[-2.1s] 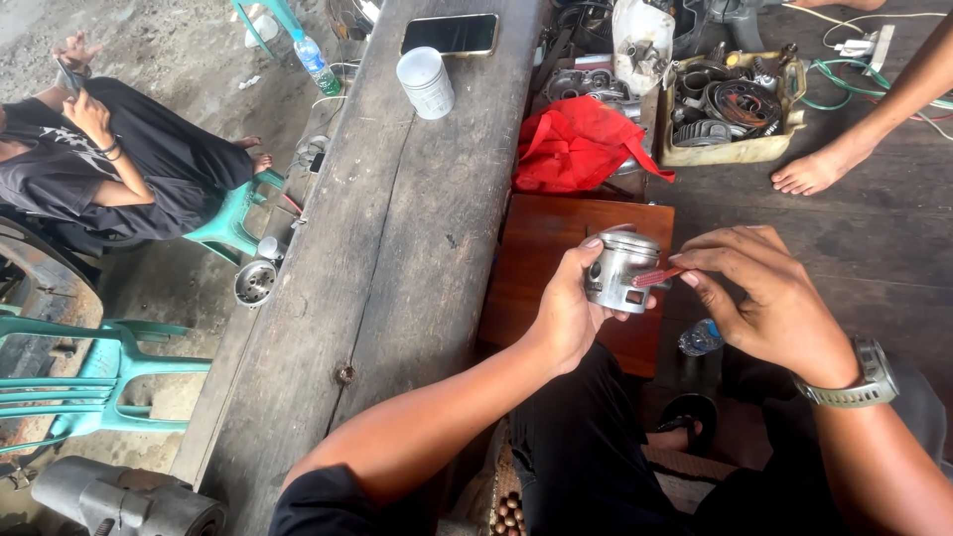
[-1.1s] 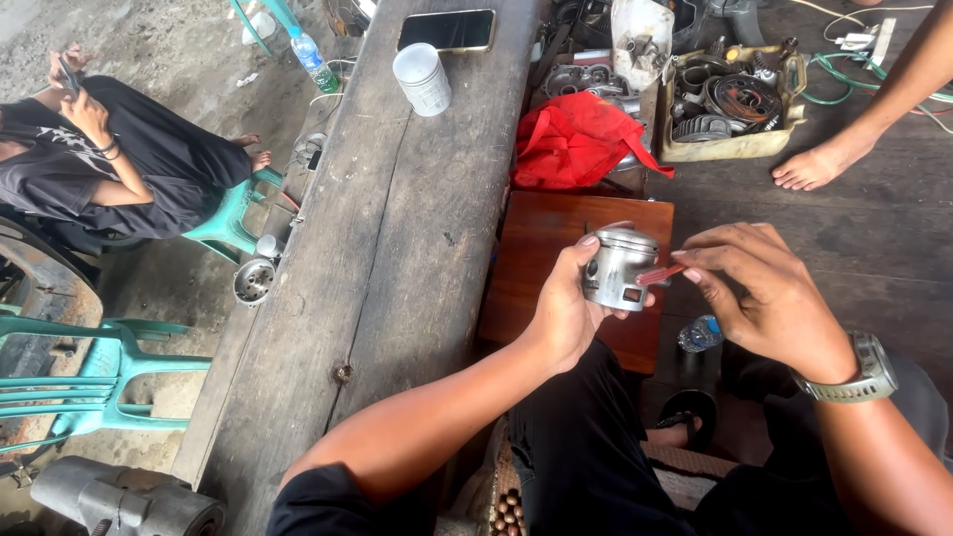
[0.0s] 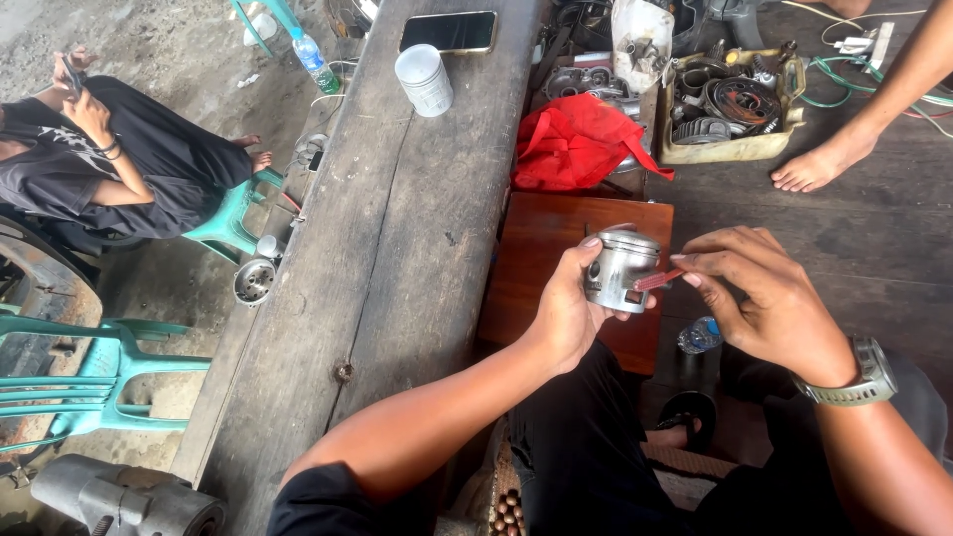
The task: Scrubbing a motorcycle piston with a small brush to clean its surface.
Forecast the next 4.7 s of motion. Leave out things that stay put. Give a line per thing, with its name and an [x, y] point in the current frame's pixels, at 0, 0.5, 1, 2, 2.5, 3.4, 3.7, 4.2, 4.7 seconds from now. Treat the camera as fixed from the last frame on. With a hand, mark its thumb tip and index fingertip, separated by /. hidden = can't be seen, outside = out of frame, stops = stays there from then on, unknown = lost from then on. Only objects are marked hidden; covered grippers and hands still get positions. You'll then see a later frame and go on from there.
shiny silver piston: [622, 271] [622, 271] [625, 272] [628, 272] [631, 277] [635, 282] [652, 291] [757, 432] outside
red toothbrush: [677, 272] [670, 281] [686, 265] [684, 272] [690, 272] [712, 268] [734, 282] [828, 347] outside
left hand: [592, 246]/[631, 231] [592, 244]/[635, 230] [594, 245]/[639, 230] [596, 244]/[643, 234] [602, 246]/[650, 244] [606, 255]/[649, 245] [632, 270]/[663, 244] [724, 416]/[745, 370] outside/[720, 489]
right hand: [692, 284]/[680, 268] [681, 293]/[668, 276] [699, 280]/[688, 262] [698, 286]/[686, 270] [703, 285]/[689, 265] [724, 279]/[716, 265] [755, 295]/[739, 275] [845, 351]/[828, 335] outside

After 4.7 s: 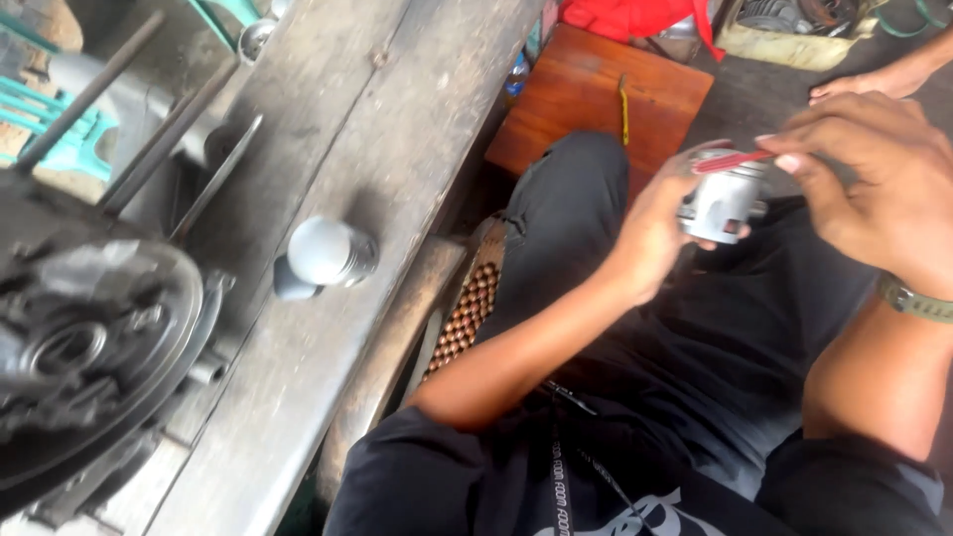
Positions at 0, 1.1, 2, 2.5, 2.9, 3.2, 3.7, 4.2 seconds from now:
shiny silver piston: [724, 197] [682, 333] [678, 350] [677, 349] [681, 351] [681, 351] [688, 353] [688, 353]
red toothbrush: [759, 155] [753, 341] [751, 371] [757, 357] [755, 358] [756, 354] [754, 362] [744, 374]
left hand: [693, 178]/[725, 144] [660, 314]/[693, 282] [655, 330]/[694, 297] [657, 333]/[692, 295] [661, 336]/[694, 297] [661, 335]/[696, 297] stops
right hand: [788, 163]/[776, 143] [793, 347]/[769, 340] [783, 382]/[757, 371] [792, 364]/[766, 356] [799, 365]/[766, 353] [803, 362]/[772, 352] [798, 371]/[766, 359] [789, 376]/[754, 368]

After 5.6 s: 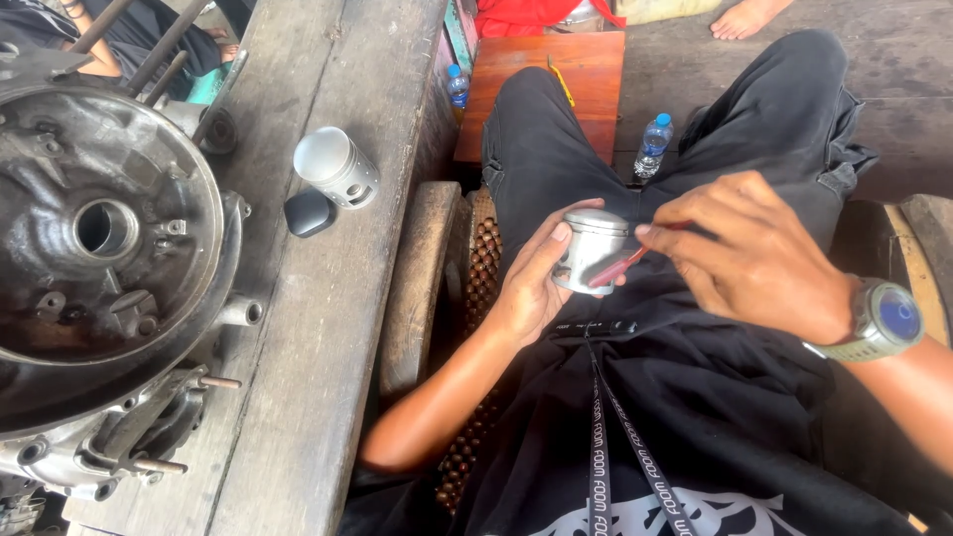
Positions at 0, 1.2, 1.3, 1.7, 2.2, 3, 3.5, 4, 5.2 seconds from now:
red toothbrush: [642, 252] [640, 258] [645, 254] [648, 248] [661, 232] [659, 230] [642, 253] [635, 265] [637, 261]
right hand: [683, 250]/[647, 236] [676, 257]/[644, 242] [686, 255]/[650, 237] [688, 249]/[650, 234] [693, 229]/[667, 219] [690, 224]/[664, 218] [681, 251]/[645, 237] [672, 260]/[638, 250] [672, 256]/[638, 245]

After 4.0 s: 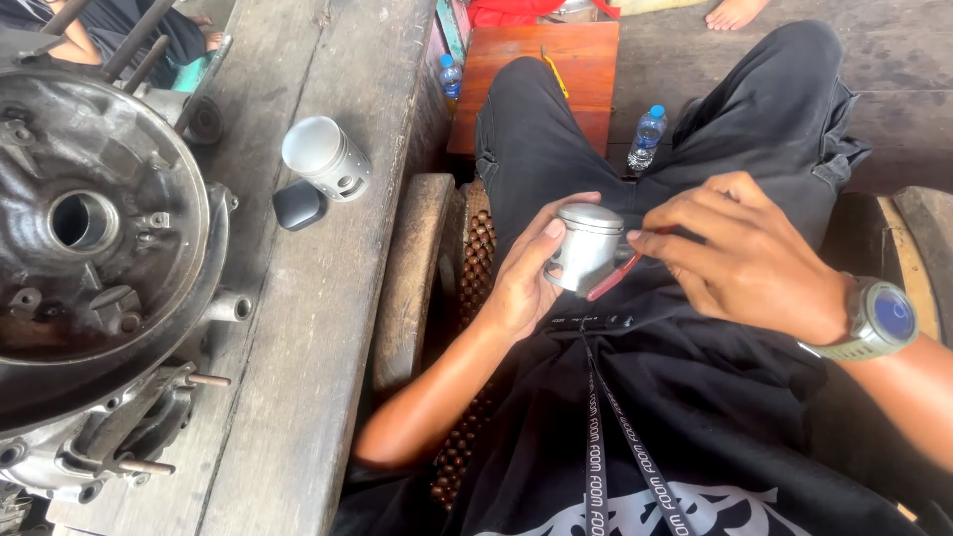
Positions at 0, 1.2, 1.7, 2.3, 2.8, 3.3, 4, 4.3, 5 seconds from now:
red toothbrush: [636, 258] [639, 254] [651, 239] [648, 247] [643, 256] [658, 239] [649, 254] [654, 247] [662, 233]
right hand: [673, 254]/[641, 244] [674, 251]/[641, 238] [690, 239]/[653, 224] [684, 247]/[646, 229] [677, 254]/[642, 239] [695, 236]/[660, 224] [687, 254]/[649, 236] [687, 247]/[652, 232] [691, 236]/[664, 224]

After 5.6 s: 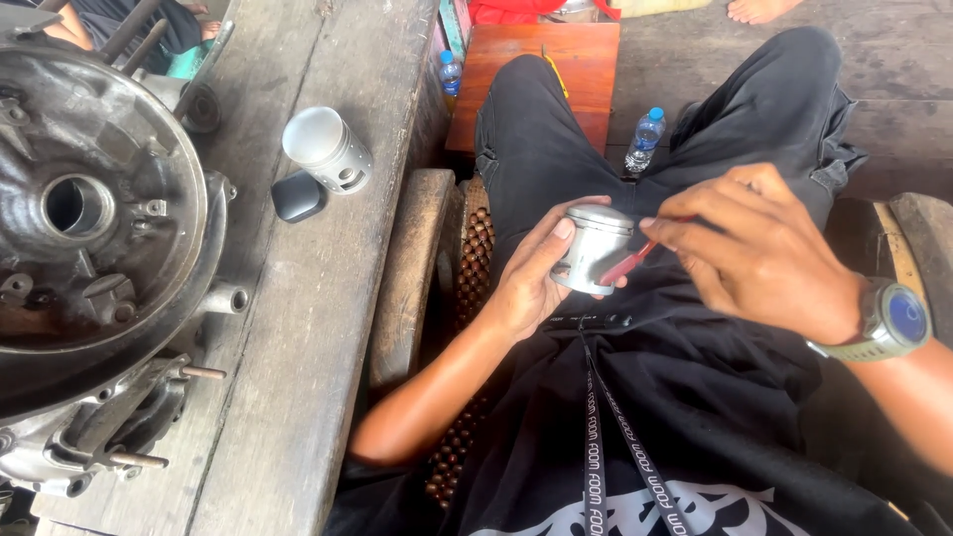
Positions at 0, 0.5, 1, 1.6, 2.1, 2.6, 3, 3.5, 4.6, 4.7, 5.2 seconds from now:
red toothbrush: [651, 246] [663, 225] [644, 248] [663, 225] [661, 228] [643, 250] [646, 246] [638, 256] [658, 227] [642, 249] [638, 258]
right hand: [689, 243]/[652, 230] [695, 227]/[666, 215] [682, 245]/[644, 230] [697, 222]/[666, 214] [695, 224]/[664, 216] [681, 250]/[644, 233] [683, 242]/[645, 229] [674, 253]/[639, 238] [691, 225]/[660, 217] [684, 249]/[642, 234] [673, 254]/[638, 240]

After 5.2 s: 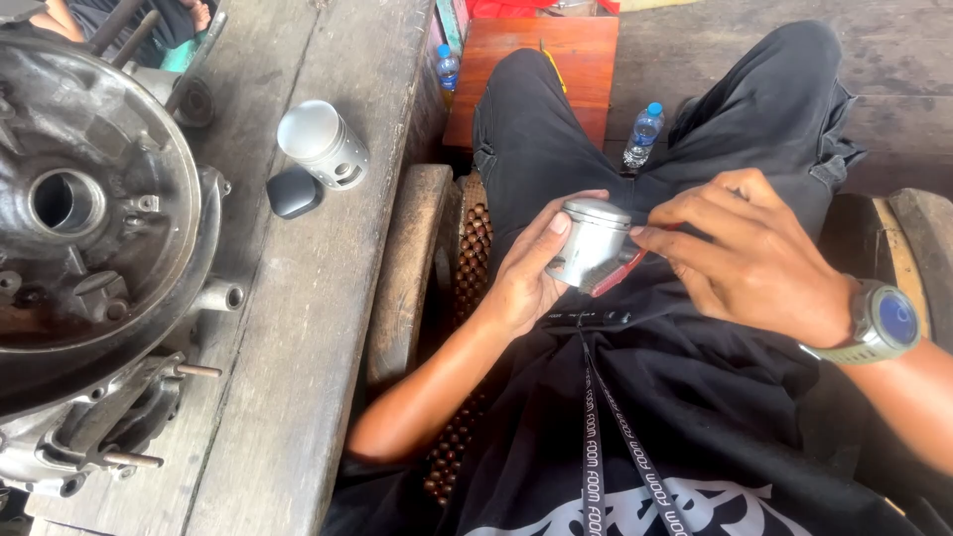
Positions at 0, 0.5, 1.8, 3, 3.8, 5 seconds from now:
red toothbrush: [642, 255] [655, 234] [659, 225] [661, 220] stops
right hand: [677, 252]/[642, 237] [694, 227]/[657, 219] [691, 224]/[662, 212] [693, 223]/[659, 210] [687, 217]/[658, 206] [693, 214]/[661, 201]

